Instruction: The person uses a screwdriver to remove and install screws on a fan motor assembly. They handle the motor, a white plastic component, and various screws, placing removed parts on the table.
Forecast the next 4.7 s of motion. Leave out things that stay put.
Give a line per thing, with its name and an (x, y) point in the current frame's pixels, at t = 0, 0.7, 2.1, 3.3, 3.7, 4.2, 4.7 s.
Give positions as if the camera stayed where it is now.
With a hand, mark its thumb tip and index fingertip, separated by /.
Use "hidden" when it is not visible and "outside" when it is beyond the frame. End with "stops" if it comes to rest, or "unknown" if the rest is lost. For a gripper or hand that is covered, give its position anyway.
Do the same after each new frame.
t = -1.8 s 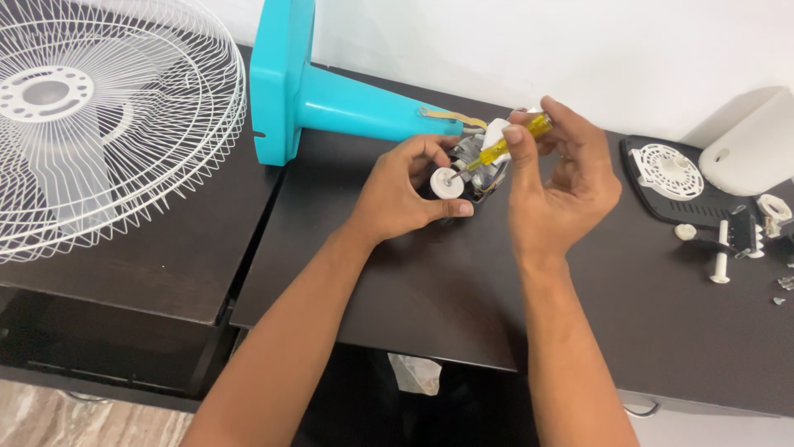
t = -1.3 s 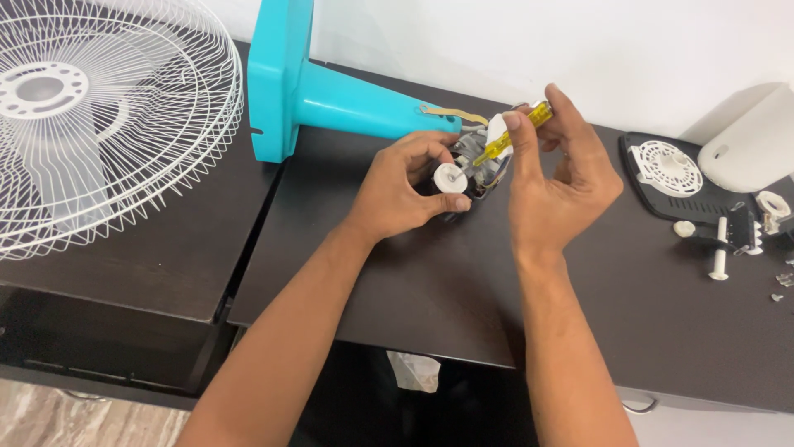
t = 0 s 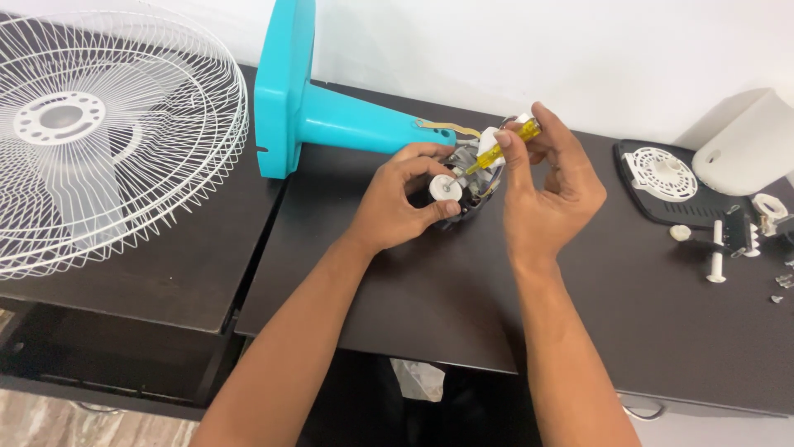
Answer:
yellow-handled screwdriver: (499, 150) (498, 155) (501, 159) (493, 156) (489, 161) stops
left hand: (460, 210)/(454, 179) (460, 209)/(449, 183) (458, 218)/(445, 183) (446, 191)/(440, 163) (455, 221)/(444, 175) (456, 224)/(446, 187) (456, 223)/(445, 188)
right hand: (504, 130)/(537, 105) (502, 131)/(533, 105) (517, 132)/(544, 110) (504, 135)/(535, 116) (507, 134)/(534, 113) (495, 140)/(522, 116) (495, 140)/(521, 117)

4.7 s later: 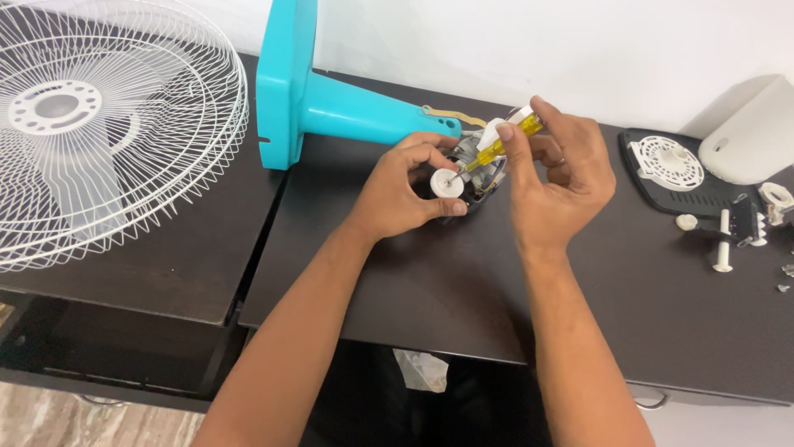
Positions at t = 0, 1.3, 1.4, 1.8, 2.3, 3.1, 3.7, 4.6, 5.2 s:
right hand: (508, 126)/(535, 101) (507, 134)/(532, 92) (502, 131)/(525, 95) (499, 132)/(520, 97) (495, 133)/(524, 93) (488, 138)/(518, 107) (500, 134)/(532, 97) (510, 129)/(528, 107) (505, 132)/(531, 103)

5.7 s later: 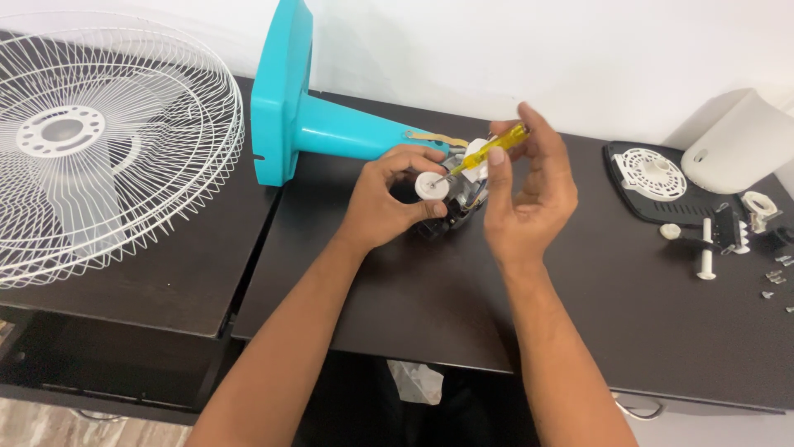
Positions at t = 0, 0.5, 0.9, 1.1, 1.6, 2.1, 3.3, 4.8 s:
yellow-handled screwdriver: (481, 154) (564, 129) (585, 162) (596, 180) (564, 185) (574, 193) hidden hidden
round white plastic gear: (432, 186) (426, 171) (413, 162) (411, 153) (619, 237) (558, 192) (568, 184) (571, 182)
left hand: (450, 212)/(442, 177) (441, 188)/(441, 157) (424, 166)/(430, 147) (417, 153)/(420, 131) (604, 247)/(631, 226) (565, 195)/(568, 180) (560, 179)/(561, 180) (563, 182)/(570, 185)
right hand: (493, 146)/(522, 113) (594, 131)/(605, 140) (606, 150)/(628, 159) (609, 175)/(635, 174) (580, 200)/(592, 199) (586, 186)/(584, 192) (584, 178)/(567, 191) (589, 174)/(573, 192)

